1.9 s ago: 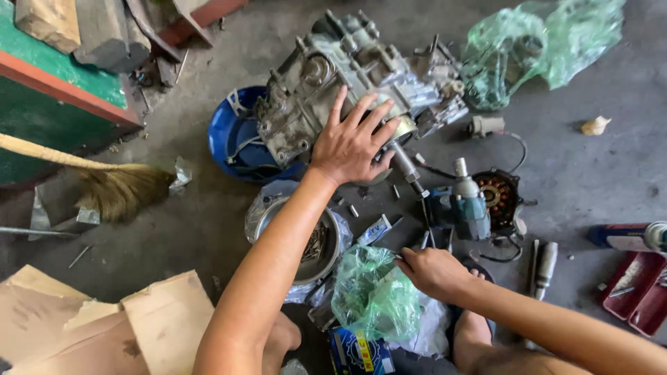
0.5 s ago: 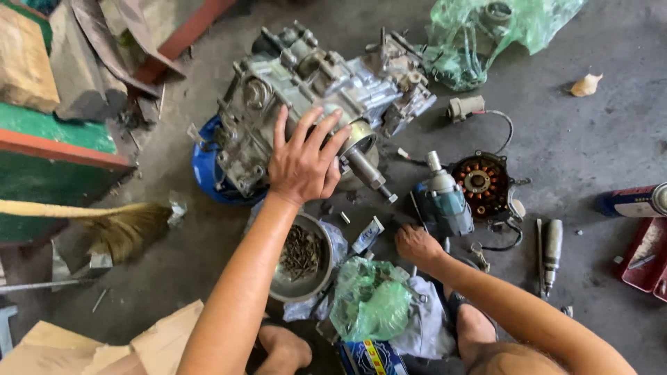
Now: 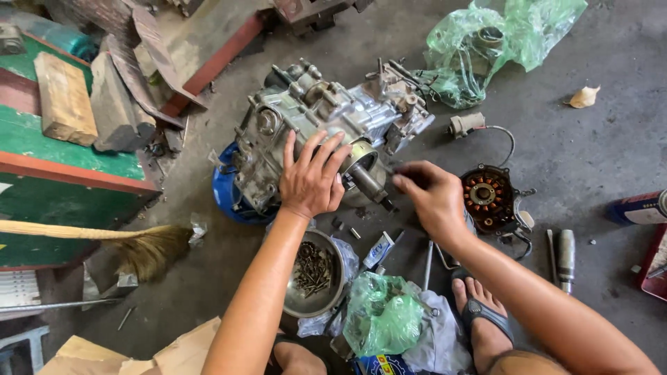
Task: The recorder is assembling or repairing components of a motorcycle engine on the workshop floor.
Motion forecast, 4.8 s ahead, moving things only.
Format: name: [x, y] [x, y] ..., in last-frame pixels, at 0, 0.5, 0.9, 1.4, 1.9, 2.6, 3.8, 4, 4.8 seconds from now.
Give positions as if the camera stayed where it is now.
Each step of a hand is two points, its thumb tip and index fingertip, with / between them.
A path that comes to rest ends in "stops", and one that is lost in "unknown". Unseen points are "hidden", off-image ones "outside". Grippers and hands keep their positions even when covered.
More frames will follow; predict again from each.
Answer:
small dark bolt: [388, 169] [379, 164] [376, 166] [370, 163] [370, 164] [372, 161] [367, 165] [370, 165] hidden
right hand: [393, 184]/[398, 176] [387, 178]/[388, 169] [386, 175]/[386, 168] [375, 169]/[376, 162] [375, 166]/[375, 162] [375, 159]/[377, 168] [370, 163]/[378, 175] [369, 163]/[377, 174] [424, 306]/[422, 290]

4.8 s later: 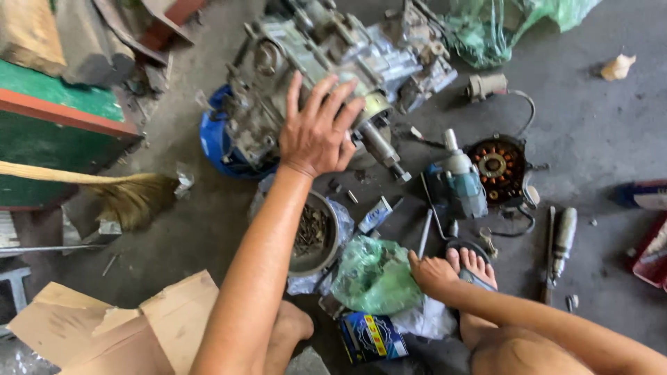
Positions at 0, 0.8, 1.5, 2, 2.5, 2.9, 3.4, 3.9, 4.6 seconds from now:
silver combination wrench: hidden [556, 145] [505, 107] [493, 108] [497, 123] [630, 85] outside [437, 111] [373, 109]
left hand: [347, 129]/[358, 92] [342, 130]/[352, 94] [340, 128]/[357, 92] [342, 122]/[363, 86] [345, 118]/[367, 86] [345, 117]/[361, 80] [346, 119]/[358, 83] [344, 125]/[360, 88] [370, 115]/[370, 91]
right hand: [415, 268]/[415, 253] [545, 203]/[532, 181] [624, 97]/[627, 98] [486, 110]/[499, 110] [527, 123]/[526, 118] outside/[659, 76] [601, 66]/[622, 49] [399, 126]/[401, 116] [370, 126]/[377, 113]

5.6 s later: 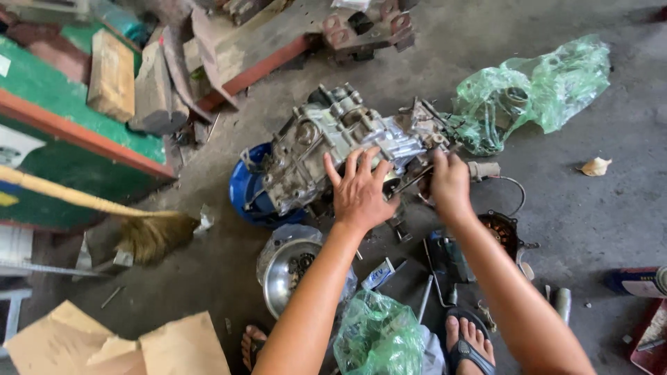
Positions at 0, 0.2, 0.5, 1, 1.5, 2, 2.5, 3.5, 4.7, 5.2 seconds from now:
silver combination wrench: [414, 180] [381, 186] [411, 181] [393, 189] [385, 183] [379, 198] [407, 177] [417, 173] [381, 192] [407, 179]
right hand: [431, 152]/[426, 162] [382, 188]/[391, 180] [412, 164]/[416, 172] [401, 176]/[407, 172] [390, 184]/[394, 189] [383, 195]/[385, 193] [414, 169]/[411, 171] [439, 151]/[431, 160] [389, 184]/[387, 188] [411, 171]/[409, 171]

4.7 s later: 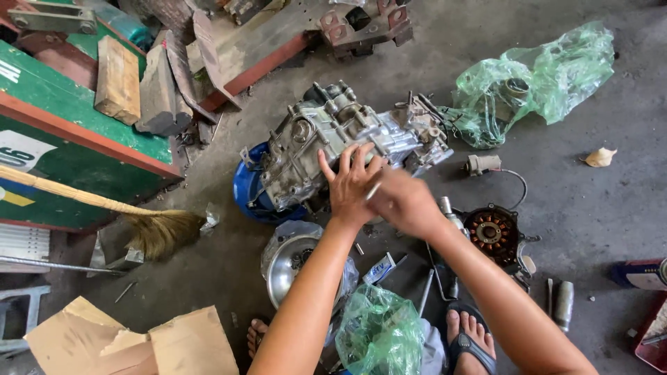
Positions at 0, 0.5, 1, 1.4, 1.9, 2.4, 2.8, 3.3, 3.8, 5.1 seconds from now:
silver combination wrench: [373, 192] [401, 177] [376, 171] [373, 181] [417, 167] [417, 167] [417, 167] [417, 167] [417, 167] [415, 179]
left hand: [384, 178]/[377, 166] [387, 186]/[380, 169] [363, 186]/[357, 171] [383, 179]/[374, 173] [377, 185]/[364, 168] [373, 183]/[363, 165] [370, 185]/[357, 170] [366, 182]/[360, 167] [367, 185]/[355, 170] [393, 189]/[386, 169]
right hand: [381, 183]/[378, 187] [404, 170]/[402, 169] [389, 166]/[391, 173] [380, 192]/[382, 182] outside [448, 313]/[450, 309] [446, 309]/[450, 309] [434, 304]/[440, 304] [438, 311]/[442, 311] [447, 154]/[434, 164]

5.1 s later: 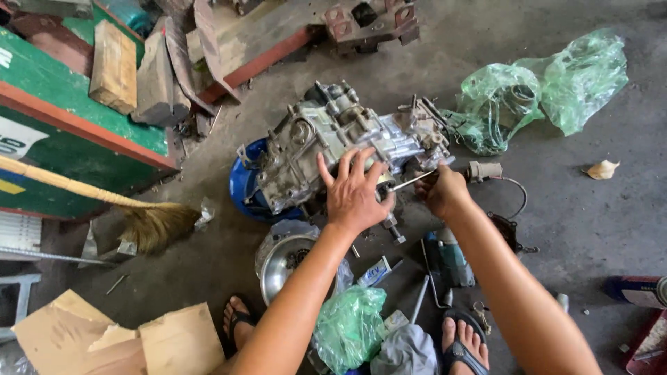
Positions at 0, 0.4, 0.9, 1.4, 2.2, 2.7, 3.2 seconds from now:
right hand: [446, 156]/[433, 166] [415, 170]/[410, 179] [435, 154]/[431, 158] [440, 163]/[436, 171] [406, 180]/[407, 190] [436, 155]/[428, 164] [434, 164]/[434, 172]

